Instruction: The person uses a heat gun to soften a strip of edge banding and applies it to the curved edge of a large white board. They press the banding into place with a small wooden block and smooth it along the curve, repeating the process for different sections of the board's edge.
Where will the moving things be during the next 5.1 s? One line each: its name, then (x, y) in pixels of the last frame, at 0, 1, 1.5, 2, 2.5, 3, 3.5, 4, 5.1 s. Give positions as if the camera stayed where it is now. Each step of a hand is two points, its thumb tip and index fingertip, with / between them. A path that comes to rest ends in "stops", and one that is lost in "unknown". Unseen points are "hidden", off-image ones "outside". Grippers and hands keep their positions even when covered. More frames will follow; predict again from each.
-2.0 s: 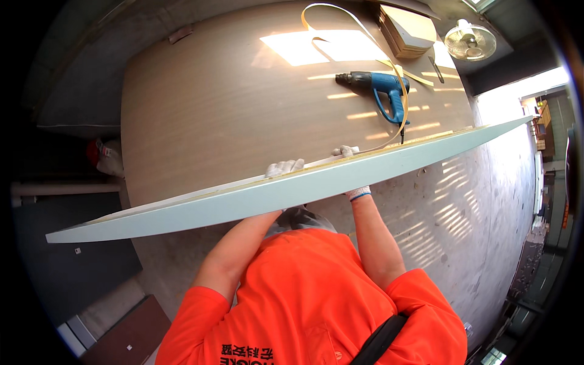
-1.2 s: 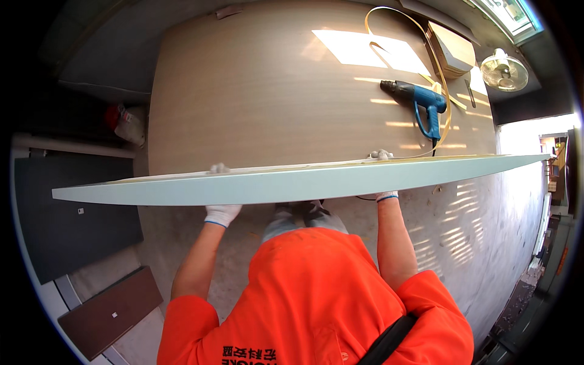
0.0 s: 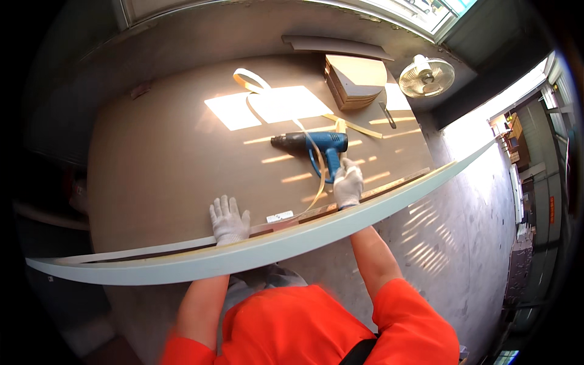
large white board with curved cutout: (292, 242) (292, 242) (194, 263) (197, 280) (196, 274) (197, 267) (178, 290) (187, 306) (191, 291)
small wooden block: (343, 153) (195, 277) (128, 256) (109, 257) (105, 258) (172, 257) (120, 236) (75, 245) (81, 245)
left hand: (245, 214)/(229, 199) (148, 289)/(145, 281) (60, 273)/(46, 259) (66, 282)/(45, 257) (70, 287)/(44, 256) (67, 288)/(44, 258) unknown
right hand: (335, 172)/(340, 163) (248, 252)/(259, 224) (196, 250)/(202, 247) (173, 252)/(178, 239) (165, 253)/(175, 247) (226, 237)/(246, 218) (188, 225)/(205, 223) (142, 238)/(156, 236) (147, 235)/(161, 232)

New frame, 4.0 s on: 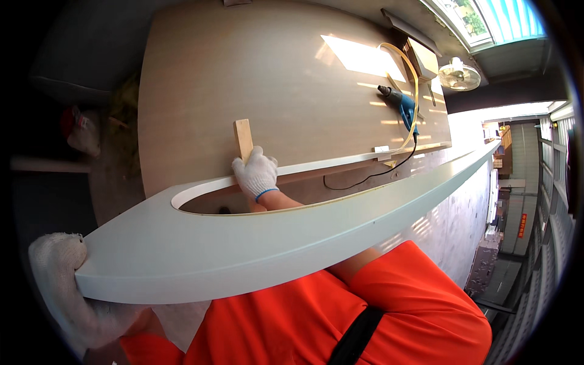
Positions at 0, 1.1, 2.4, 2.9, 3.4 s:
large white board with curved cutout: (315, 234) (318, 217) (336, 212) (329, 221) (317, 233)
small wooden block: (246, 155) (253, 151) (304, 147) (324, 147) (268, 153)
left hand: (137, 274)/(75, 237) (138, 273)/(66, 224) (130, 285)/(67, 232) (134, 282)/(70, 235) (149, 272)/(77, 247)
right hand: (243, 160)/(259, 158) (249, 156)/(265, 154) (295, 150)/(309, 149) (309, 152)/(319, 148) (259, 158)/(272, 149)

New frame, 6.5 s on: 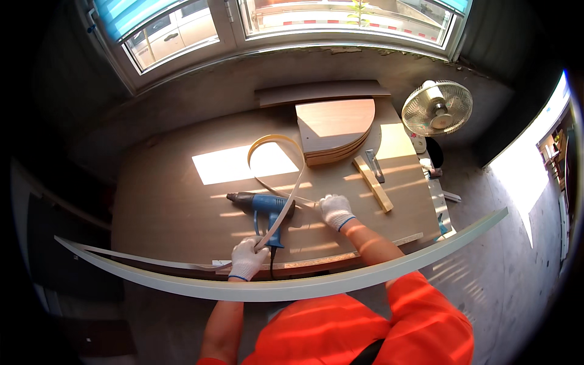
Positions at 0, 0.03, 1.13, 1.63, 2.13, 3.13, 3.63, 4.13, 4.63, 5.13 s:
edge banding strip: (281, 217) (281, 215) (227, 208) (237, 215) (252, 203) (151, 215) (131, 219) (127, 224) stops
blue heat gun: (266, 203) (266, 203) (266, 203) (266, 203) (266, 203) (279, 229) (267, 279) (245, 277) (223, 263) (232, 265)
left hand: (262, 247)/(260, 240) (261, 247)/(258, 241) (224, 252)/(216, 242) (218, 252)/(211, 242) (243, 225)/(240, 222) (153, 221)/(159, 217) (136, 225)/(143, 228) (138, 232)/(138, 231) (135, 232)/(138, 227) (132, 232)/(135, 225)
right hand: (326, 207)/(326, 205) (329, 205)/(328, 203) (410, 200)/(414, 195) (454, 170)/(458, 172) (404, 185)/(409, 183) (286, 264)/(293, 260) (276, 303)/(290, 299) (257, 293)/(268, 292) (238, 278)/(250, 271) (247, 281)/(258, 275)

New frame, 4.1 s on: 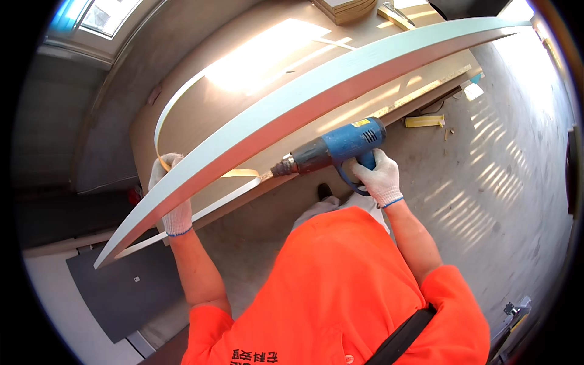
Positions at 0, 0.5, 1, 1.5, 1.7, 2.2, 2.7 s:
blue heat gun: (338, 146) (308, 137) (314, 139) (318, 144) (310, 142) (303, 138) (312, 147)
left hand: (179, 162)/(179, 162) (175, 165)/(177, 159) (171, 164)/(172, 157) (169, 165)/(170, 158) (170, 169)/(171, 160) (174, 165)/(175, 157) (167, 165)/(171, 157)
right hand: (355, 163)/(364, 159) (329, 151)/(339, 137) (338, 154)/(346, 142) (339, 161)/(347, 150) (334, 158)/(341, 145) (325, 151)/(332, 134) (336, 162)/(344, 151)

